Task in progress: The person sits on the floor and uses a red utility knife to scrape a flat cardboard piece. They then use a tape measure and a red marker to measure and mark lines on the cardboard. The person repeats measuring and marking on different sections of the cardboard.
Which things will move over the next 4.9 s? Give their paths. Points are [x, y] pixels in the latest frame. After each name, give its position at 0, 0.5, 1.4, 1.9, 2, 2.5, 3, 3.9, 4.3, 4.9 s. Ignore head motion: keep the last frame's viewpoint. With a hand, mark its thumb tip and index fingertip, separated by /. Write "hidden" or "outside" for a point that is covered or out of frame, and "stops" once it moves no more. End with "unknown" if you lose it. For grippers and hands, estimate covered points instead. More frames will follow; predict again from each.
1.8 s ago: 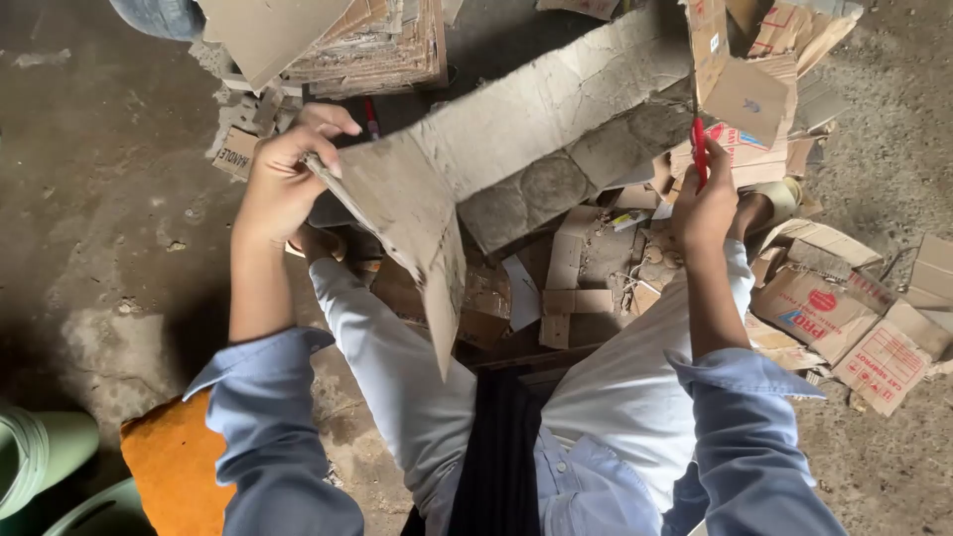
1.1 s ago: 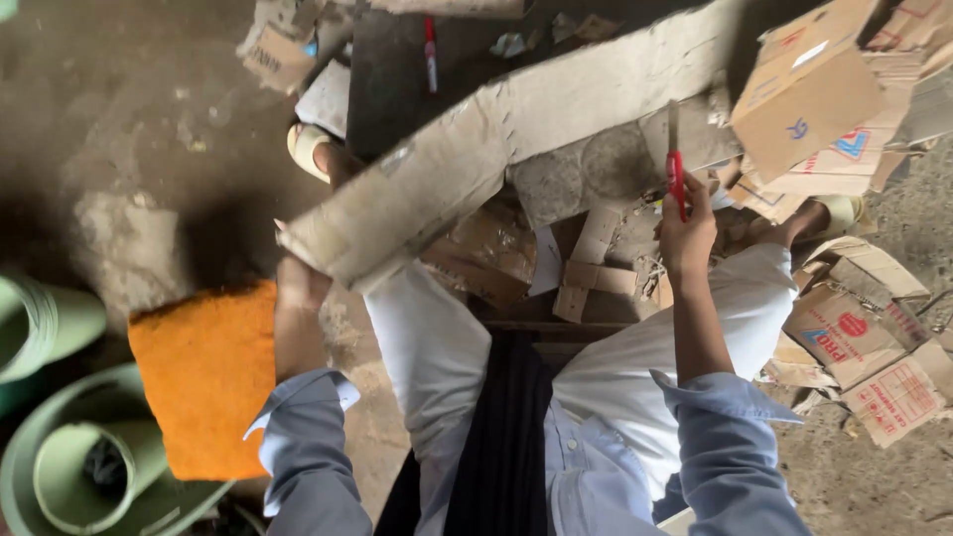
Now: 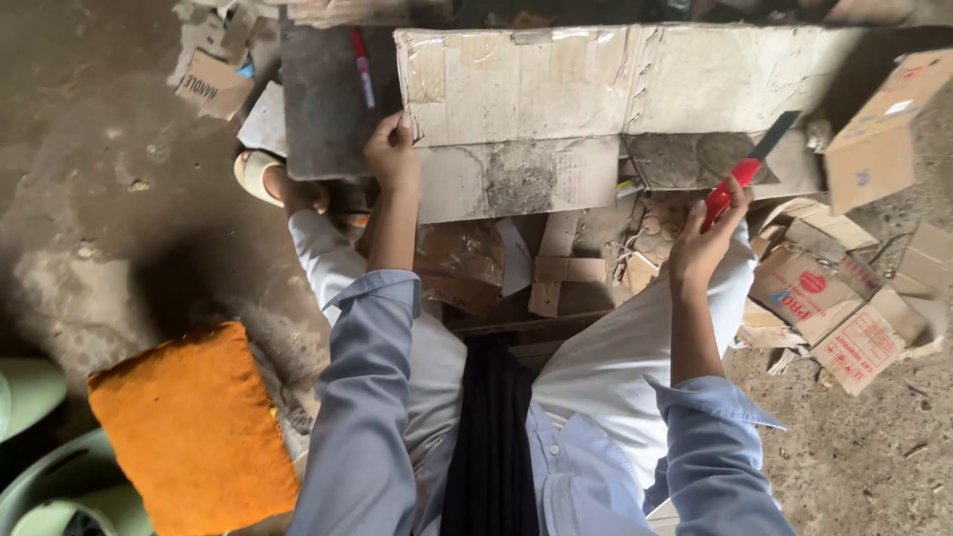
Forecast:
long flattened cardboard box: [663, 107] [642, 34] [639, 45] stops
red utility knife: [742, 176] [640, 157] [503, 196] [502, 198] [492, 199] [536, 189] [590, 156] [540, 177] [533, 161] [515, 185]
left hand: [408, 116]/[407, 112] [386, 93]/[386, 88] [424, 128]/[419, 86] [392, 119]/[425, 98] [390, 118]/[423, 96] [392, 126]/[418, 95] [413, 134]/[424, 100] [405, 133]/[422, 99] [393, 129]/[412, 100] [384, 138]/[420, 98]
right hand: [704, 198]/[737, 168] [609, 204]/[648, 177] [500, 228]/[516, 208] [500, 234]/[518, 210] [491, 234]/[507, 210] [537, 228]/[547, 204] [615, 174]/[611, 161] [570, 188]/[559, 177] [558, 171]/[554, 162] [542, 191]/[530, 190]

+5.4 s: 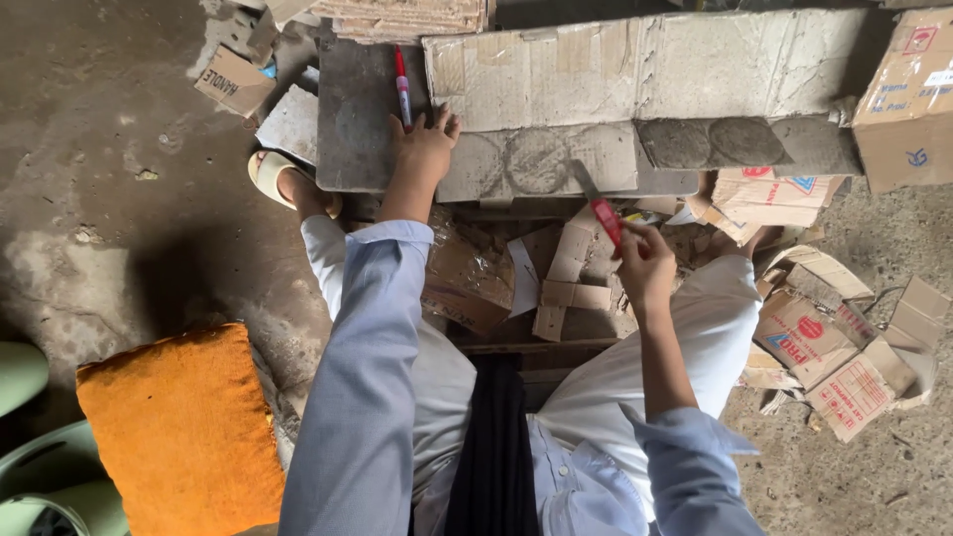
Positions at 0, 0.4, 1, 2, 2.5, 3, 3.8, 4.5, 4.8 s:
red utility knife: [603, 211] [616, 223] [612, 225] [610, 198] [599, 190] [580, 188] [565, 175] [555, 187] [576, 167]
right hand: [625, 234]/[618, 225] [637, 242]/[634, 230] [638, 242]/[632, 231] [629, 213]/[625, 203] [618, 208]/[614, 200] [599, 206]/[592, 198] [581, 194]/[576, 186] [575, 194]/[571, 186] [597, 178]/[593, 169]

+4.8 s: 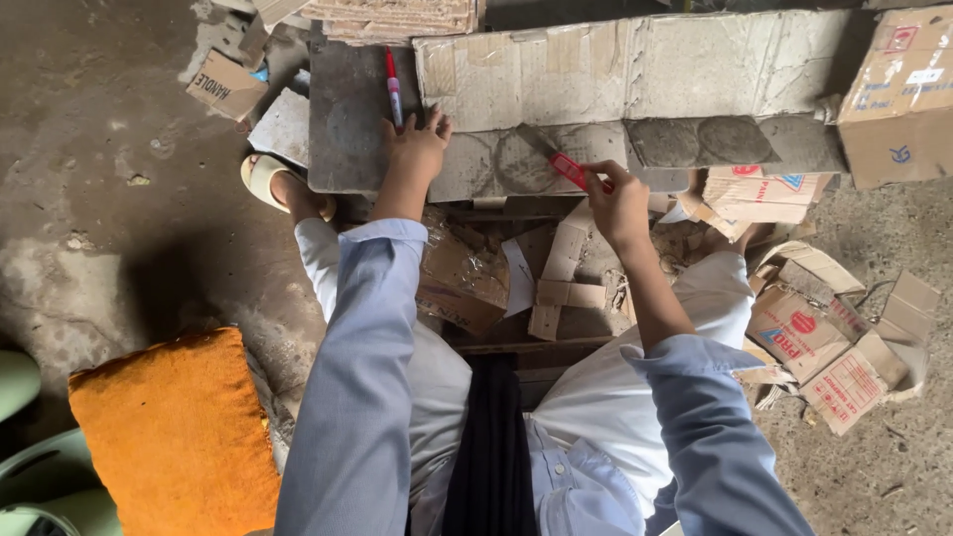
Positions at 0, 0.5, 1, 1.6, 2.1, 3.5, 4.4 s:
red utility knife: [564, 165] [559, 172] [555, 168] [543, 175] [538, 209] [556, 222] [548, 222]
left hand: [403, 161]/[437, 122] [418, 155]/[437, 123] [410, 163]/[446, 121] [412, 160]/[443, 122] [440, 141]/[436, 123] [412, 162]/[444, 120] [414, 162]/[446, 124]
right hand: [585, 175]/[581, 166] [575, 185]/[571, 174] [574, 179]/[570, 172] [565, 183]/[556, 178] [568, 218]/[557, 208] [575, 235]/[576, 239] [571, 236]/[564, 227]

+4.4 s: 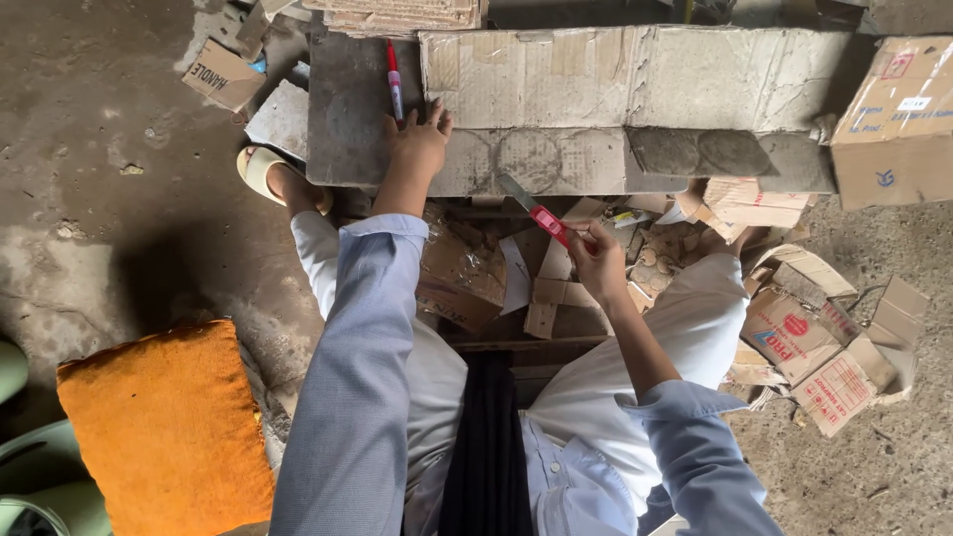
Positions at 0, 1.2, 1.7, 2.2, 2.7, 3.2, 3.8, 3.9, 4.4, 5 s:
long flattened cardboard box: [667, 101] [667, 101] [667, 101] [678, 98] [681, 100] [712, 183] [721, 191] [727, 193] [660, 72] [603, 73]
red utility knife: [546, 220] [530, 227] [551, 235] [571, 246] [580, 254] [547, 235] [559, 205] [558, 212] [563, 250] [560, 150]
left hand: [413, 158]/[445, 120] [422, 150]/[438, 115] [426, 146]/[448, 119] [432, 95]/[415, 68] [425, 76]/[417, 77] [487, 122]/[478, 133] [480, 113]/[481, 117] [481, 114]/[480, 118] [392, 39]/[387, 41] [428, 96]/[392, 80]
right hand: [569, 235]/[562, 226] [552, 243]/[549, 233] [573, 253]/[572, 245] [583, 280]/[582, 267] [591, 294]/[596, 273] [564, 280]/[568, 258] [591, 267]/[590, 240] [589, 269]/[591, 242] [599, 295]/[601, 278] [581, 211]/[607, 170]

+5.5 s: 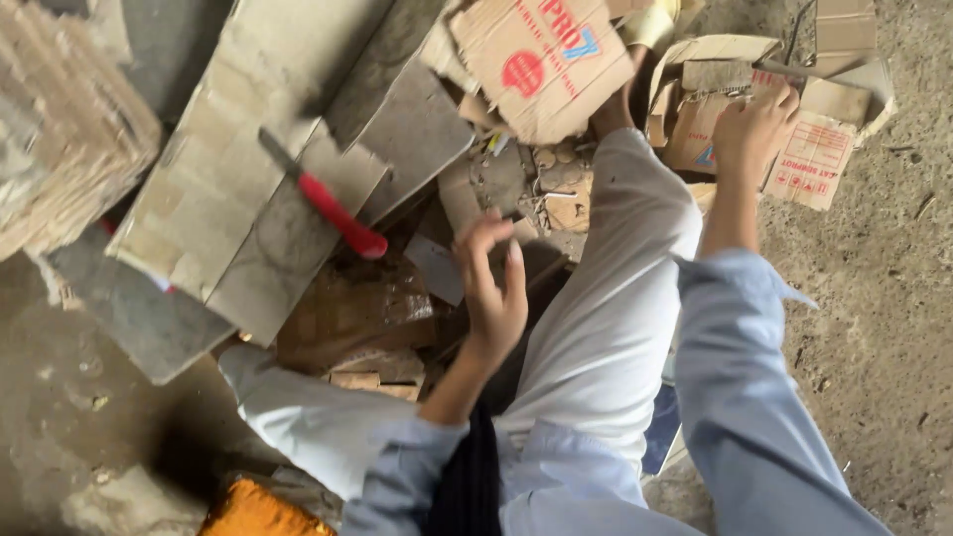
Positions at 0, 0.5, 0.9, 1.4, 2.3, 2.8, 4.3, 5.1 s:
long flattened cardboard box: [305, 82] [305, 82] [305, 82] [305, 82] [305, 82] [305, 82] [322, 108] [265, 111]
red utility knife: [322, 198] [322, 198] [322, 198] [322, 198] [322, 198] [322, 198] [401, 279] [335, 300]
left hand: [510, 247]/[509, 230] [551, 234]/[551, 220] [569, 242]/[550, 213] [424, 348]/[444, 328] [429, 414]/[432, 389] [278, 395]/[282, 378] [235, 361]/[247, 348] [234, 388]/[199, 385]
right hand: [724, 110]/[757, 95] [622, 143]/[657, 125] [667, 175]/[685, 145] [668, 247]/[672, 221] [502, 416]/[511, 392] [397, 308]/[399, 292] [437, 304]/[435, 281] [393, 308]/[378, 275]

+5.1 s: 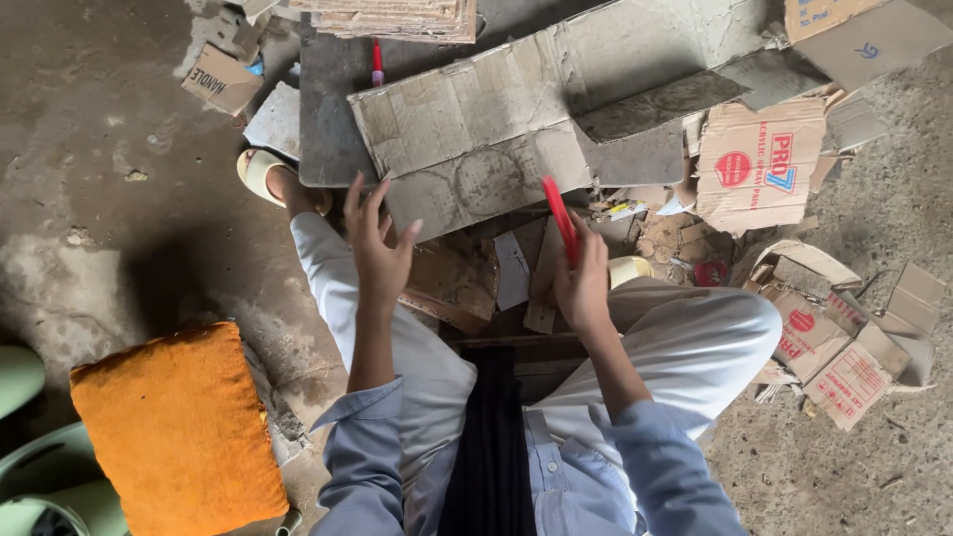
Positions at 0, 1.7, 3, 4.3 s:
long flattened cardboard box: [599, 82] [599, 82] [599, 82] [645, 52]
red utility knife: [555, 203] [587, 113] stops
green and black tape measure: hidden hidden [627, 315] [596, 316]
left hand: [413, 218]/[395, 195] [470, 287]/[477, 274] [456, 241]/[426, 212] [505, 184]/[475, 148]
right hand: [557, 248]/[572, 214] [680, 60]/[689, 59] [651, 349]/[614, 293] [624, 320]/[581, 312]

